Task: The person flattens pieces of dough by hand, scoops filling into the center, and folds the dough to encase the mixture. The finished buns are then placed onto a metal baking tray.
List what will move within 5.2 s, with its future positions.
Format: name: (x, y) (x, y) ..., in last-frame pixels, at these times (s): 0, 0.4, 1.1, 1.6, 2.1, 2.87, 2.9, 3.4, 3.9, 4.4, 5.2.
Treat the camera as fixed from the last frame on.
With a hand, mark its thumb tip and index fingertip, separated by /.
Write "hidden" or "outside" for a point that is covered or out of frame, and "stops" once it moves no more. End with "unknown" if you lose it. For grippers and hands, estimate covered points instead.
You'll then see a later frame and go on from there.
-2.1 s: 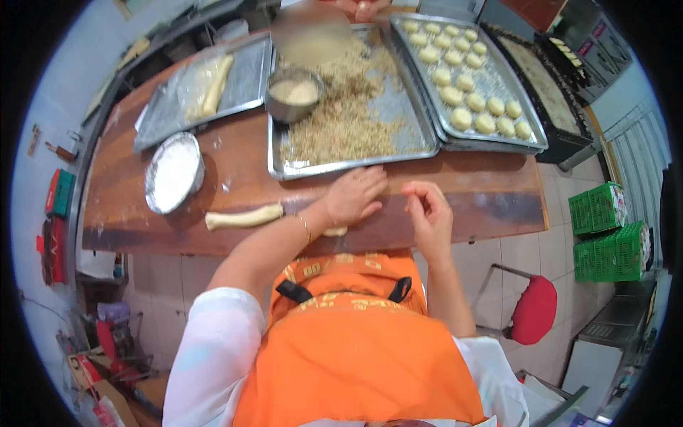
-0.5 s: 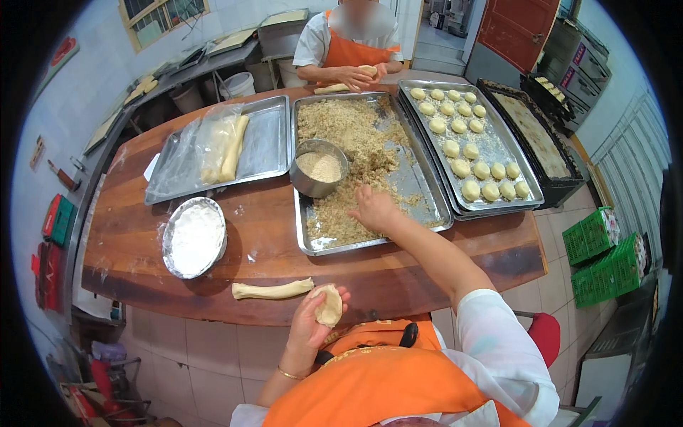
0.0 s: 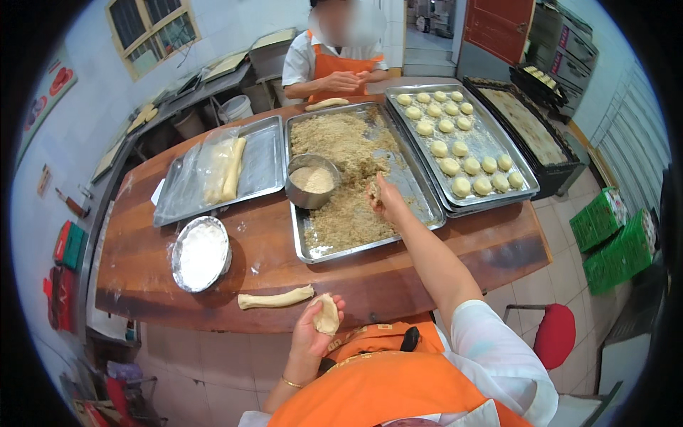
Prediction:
round dough piece (bun): (326, 315) (326, 310) (322, 310) (316, 305) (331, 268) (353, 210) (354, 211) (356, 195) (356, 215) stops
handful of crumbly filling: (374, 193) (375, 187) (379, 197) (377, 199) (372, 197) (367, 197) (366, 197) (362, 196) (358, 213) hidden hidden
left hand: (318, 303)/(328, 295) (319, 299)/(326, 290) (310, 296)/(321, 291) (305, 292)/(316, 286) (324, 257)/(332, 250) (350, 213)/(356, 210) (350, 213)/(356, 210) (329, 184)/(352, 178) (335, 201)/(346, 198) (334, 197)/(344, 205) (336, 205)/(350, 206)
right hand: (374, 177)/(365, 185) (375, 171)/(375, 190) (388, 172)/(380, 190) (387, 176)/(374, 187) (369, 187)/(368, 192) (361, 220)/(359, 205) (360, 221)/(358, 205) (359, 205)/(360, 194) (370, 209)/(368, 197) (348, 214)/(343, 192) (350, 219)/(346, 191)

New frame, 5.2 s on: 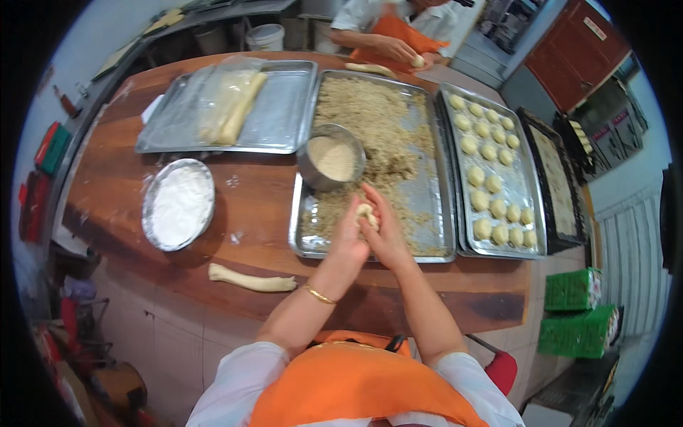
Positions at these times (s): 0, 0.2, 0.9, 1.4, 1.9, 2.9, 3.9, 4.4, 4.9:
round dough piece (bun): (366, 217) (367, 214) (362, 216) (372, 225) (392, 251) (407, 263) (398, 266) (406, 278) (394, 287)
left hand: (349, 194)/(364, 200) (351, 191)/(369, 195) (352, 188)/(360, 197) (360, 191)/(367, 196) (374, 224)/(388, 200) (385, 236)/(404, 231) (376, 243)/(393, 253) (388, 260)/(402, 261) (380, 269)/(394, 260)
right hand: (362, 220)/(368, 186) (365, 216)/(368, 187) (395, 201)/(390, 175) (367, 239)/(362, 195) (365, 253)/(370, 214) (389, 268)/(376, 233) (406, 266)/(384, 241) (417, 281)/(390, 255) (409, 285)/(375, 262)

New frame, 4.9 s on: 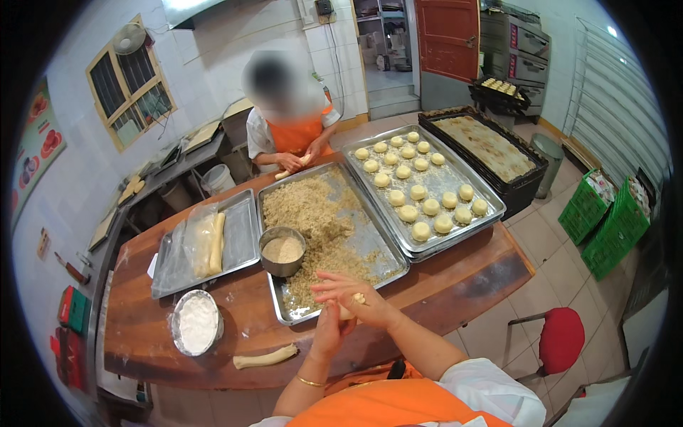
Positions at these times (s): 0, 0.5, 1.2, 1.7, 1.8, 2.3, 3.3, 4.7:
round dough piece (bun): (347, 310) (344, 306) (350, 303) (342, 301) (343, 309) (344, 305) (343, 306) (334, 298)
left hand: (332, 302)/(347, 294) (341, 310)/(343, 288) (352, 307)/(349, 287) (332, 304)/(349, 296) (330, 305)/(348, 295) (327, 307)/(350, 294) (336, 303)/(348, 286) (321, 293)/(334, 283)
right hand: (340, 299)/(318, 297) (349, 293)/(320, 299) (356, 284)/(325, 298) (341, 297)/(314, 299) (342, 296)/(319, 304) (346, 292)/(324, 300) (350, 285)/(317, 297) (343, 286)/(347, 282)

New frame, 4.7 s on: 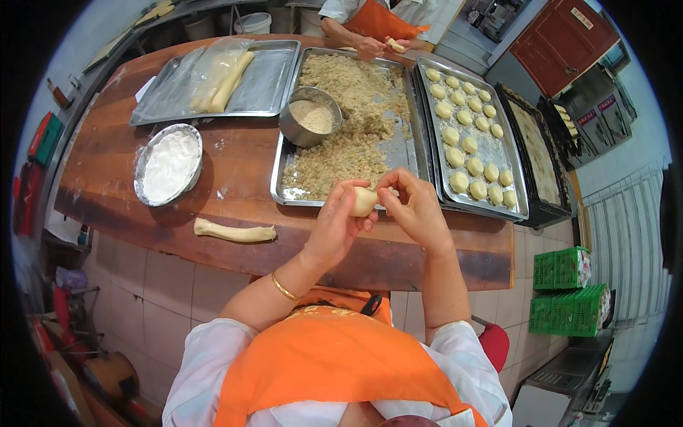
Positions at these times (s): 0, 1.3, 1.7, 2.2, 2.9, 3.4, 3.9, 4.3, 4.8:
round dough piece (bun): (362, 201) (352, 206) (353, 219) (337, 239) hidden hidden (335, 235) (337, 233) (340, 231)
small dough scrap: (393, 192) hidden hidden (357, 243) (363, 244) stops
left hand: (350, 188)/(366, 184) (346, 193)/(365, 200) (362, 227)/(368, 207) (339, 252)/(346, 228) (361, 227)/(367, 209) (353, 227)/(361, 206) (328, 210)/(336, 211) (371, 236)/(380, 225) (355, 237)/(364, 217)
right hand: (379, 193)/(383, 191) (371, 214)/(375, 206) (370, 221)/(368, 217) (361, 250)/(355, 237) (387, 255)/(385, 258) (385, 257)/(383, 259) (386, 269)/(383, 271) (385, 267)/(381, 269) (390, 269)/(386, 270)

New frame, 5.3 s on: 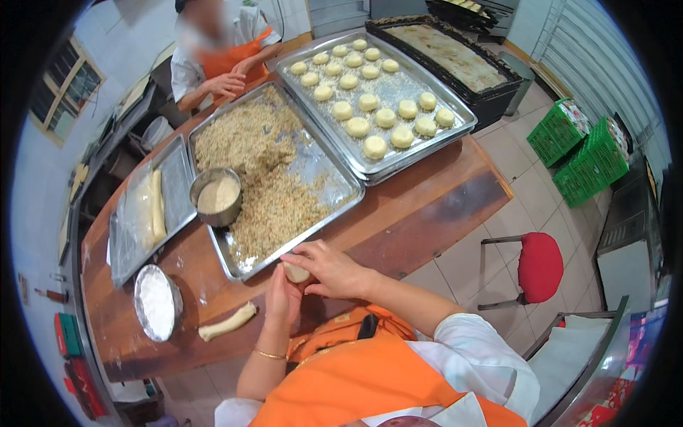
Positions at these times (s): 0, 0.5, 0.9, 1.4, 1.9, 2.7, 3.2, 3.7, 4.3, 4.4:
round dough piece (bun): (297, 271) (385, 104) (391, 98) (383, 101) (370, 106) stops
flat dough piece: hidden hidden hidden hidden hidden (231, 332) (271, 308) (270, 317) stops
left hand: (282, 266)/(293, 256) (291, 251)/(295, 236) (268, 256)/(270, 246) (243, 290)/(240, 279) (246, 325)/(237, 315) (252, 320)/(246, 312) (283, 304)/(280, 291) (273, 308)/(272, 302) (291, 273)/(284, 246) (292, 271)/(285, 244)
right hand: (310, 287)/(287, 258) (377, 117)/(379, 93) (394, 101)/(386, 84) (332, 211)/(330, 208) (255, 318)/(241, 307) (246, 319)/(246, 320) (289, 304)/(287, 294) (292, 300)/(287, 294) (305, 264)/(294, 257) (305, 263)/(293, 256)

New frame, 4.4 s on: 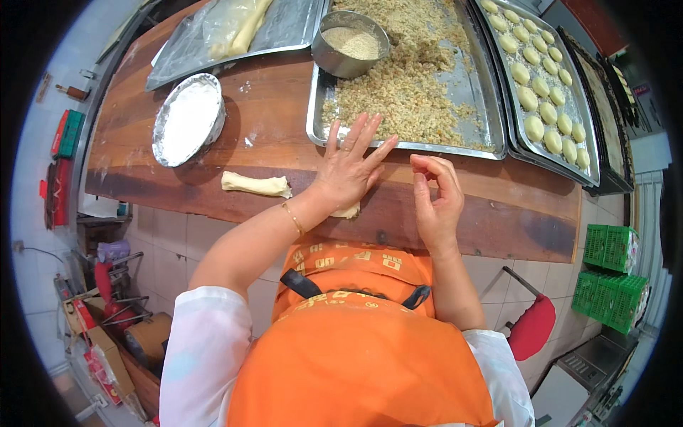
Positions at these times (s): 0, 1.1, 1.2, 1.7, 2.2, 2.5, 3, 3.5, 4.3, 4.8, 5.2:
short dough log: (256, 185) (256, 185) (256, 185) (262, 186) (288, 187) (289, 187) (284, 188) (291, 187) stops
flat dough piece: (348, 211) (347, 205) (352, 210) (338, 215) (338, 215) (338, 215) (338, 215) (338, 215) (359, 221) stops
left hand: (377, 171)/(396, 140) (347, 193)/(348, 184) (350, 195)/(354, 178) (280, 196)/(280, 179) (313, 193)/(316, 172) (315, 189)/(315, 178) (325, 188)/(322, 178) (315, 191)/(321, 171) (396, 197)/(412, 168) (399, 194)/(406, 166) (401, 192)/(403, 166)
right hand: (417, 176)/(414, 160) (405, 204)/(397, 199) (401, 204)/(395, 200) (363, 205)/(360, 194) (320, 193)/(313, 171) (313, 197)/(311, 166) (331, 190)/(328, 185) (352, 206)/(356, 198) (431, 189)/(431, 184) (414, 131)/(418, 120) (425, 124)/(429, 103)

